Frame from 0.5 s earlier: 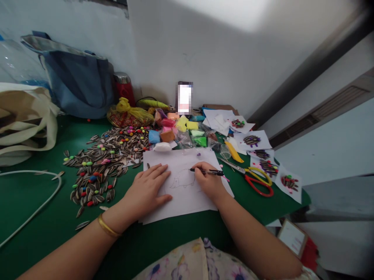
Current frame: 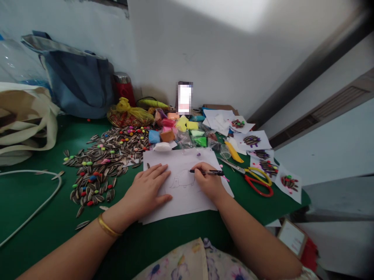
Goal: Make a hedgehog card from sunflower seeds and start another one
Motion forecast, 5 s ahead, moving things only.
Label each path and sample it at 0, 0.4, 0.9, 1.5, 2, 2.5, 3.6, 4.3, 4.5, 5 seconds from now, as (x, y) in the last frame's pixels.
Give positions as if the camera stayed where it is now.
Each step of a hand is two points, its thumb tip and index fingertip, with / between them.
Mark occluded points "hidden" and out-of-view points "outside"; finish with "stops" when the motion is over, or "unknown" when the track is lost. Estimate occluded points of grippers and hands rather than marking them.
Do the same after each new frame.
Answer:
black pen: (207, 172) (209, 171) (209, 171) (211, 170) (211, 173) (200, 182) (203, 179) (204, 179) (207, 178) (208, 176)
right hand: (197, 170)/(193, 171) (199, 170)/(194, 171) (199, 170)/(195, 171) (202, 169)/(197, 170) (200, 171)/(196, 172) (189, 180)/(183, 179) (192, 177)/(187, 177) (193, 176)/(188, 176) (195, 175)/(190, 175) (197, 174)/(192, 174)

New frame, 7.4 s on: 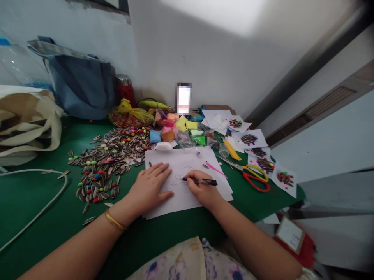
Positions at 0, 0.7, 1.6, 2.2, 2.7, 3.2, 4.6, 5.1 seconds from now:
black pen: (200, 180) (202, 180) (205, 178) (210, 176) (208, 177) (208, 176) (211, 174) (212, 173)
right hand: (189, 179)/(184, 179) (192, 178)/(187, 178) (195, 176)/(190, 175) (199, 174)/(194, 174) (197, 174)/(192, 174) (198, 173)/(193, 174) (201, 172)/(196, 172) (203, 171)/(198, 171)

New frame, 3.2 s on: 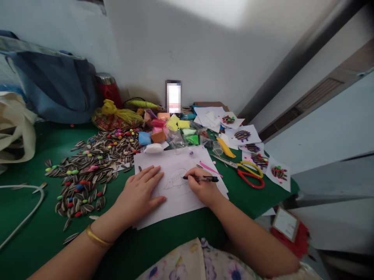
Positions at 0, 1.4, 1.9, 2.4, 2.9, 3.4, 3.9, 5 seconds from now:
black pen: (201, 178) (204, 176) (205, 175) (197, 183) (194, 185) (196, 185) (198, 183) (202, 179)
right hand: (191, 176)/(185, 177) (194, 174)/(189, 174) (196, 173)/(191, 173) (186, 182)/(180, 182) (183, 185)/(178, 184) (186, 183)/(181, 184) (187, 182)/(182, 183) (191, 178)/(186, 180)

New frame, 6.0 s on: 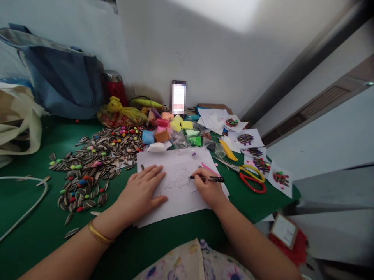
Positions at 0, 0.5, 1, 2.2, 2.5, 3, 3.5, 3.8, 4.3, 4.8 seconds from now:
black pen: (207, 178) (209, 178) (202, 185) (206, 182) (208, 181) (208, 180) (209, 180) (208, 181) (209, 180) (206, 183)
right hand: (197, 177)/(193, 178) (199, 176)/(194, 177) (191, 183)/(185, 184) (195, 180)/(190, 182) (197, 179)/(192, 181) (198, 178)/(193, 179) (198, 179)/(193, 181) (198, 181)/(192, 182) (199, 179)/(194, 181) (195, 182)/(190, 183)

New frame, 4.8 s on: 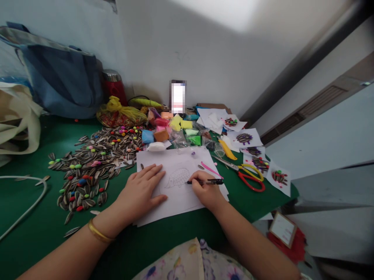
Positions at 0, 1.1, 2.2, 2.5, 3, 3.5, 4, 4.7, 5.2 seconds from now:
black pen: (205, 182) (213, 177) (211, 192) (200, 188) (206, 187) stops
right hand: (195, 181)/(190, 182) (202, 169)/(199, 168) (197, 172)/(193, 169) (202, 175)/(191, 169) (224, 150)/(215, 142) (217, 163)/(216, 164) (190, 154)/(188, 155) (178, 149)/(181, 142) (179, 147)/(181, 145)

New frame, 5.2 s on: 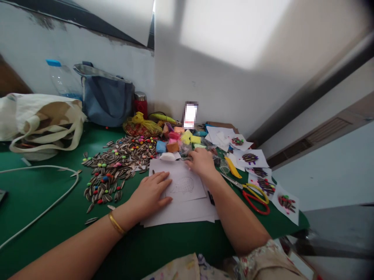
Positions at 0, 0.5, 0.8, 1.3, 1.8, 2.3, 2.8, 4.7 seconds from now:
sunflower seed with red clay tip: hidden hidden hidden hidden hidden (115, 165) hidden (163, 191)
left hand: (169, 198)/(173, 182) (173, 184)/(171, 178) (174, 181)/(171, 189) (174, 183)/(174, 191) (115, 176)/(114, 171) (120, 167)/(119, 169) unknown
right hand: (188, 158)/(190, 157) (182, 164)/(182, 167) (178, 176)/(178, 176) (173, 187)/(176, 189) (183, 175)/(183, 181) (182, 176)/(183, 181) (181, 178)/(181, 183) (167, 190)/(165, 196)

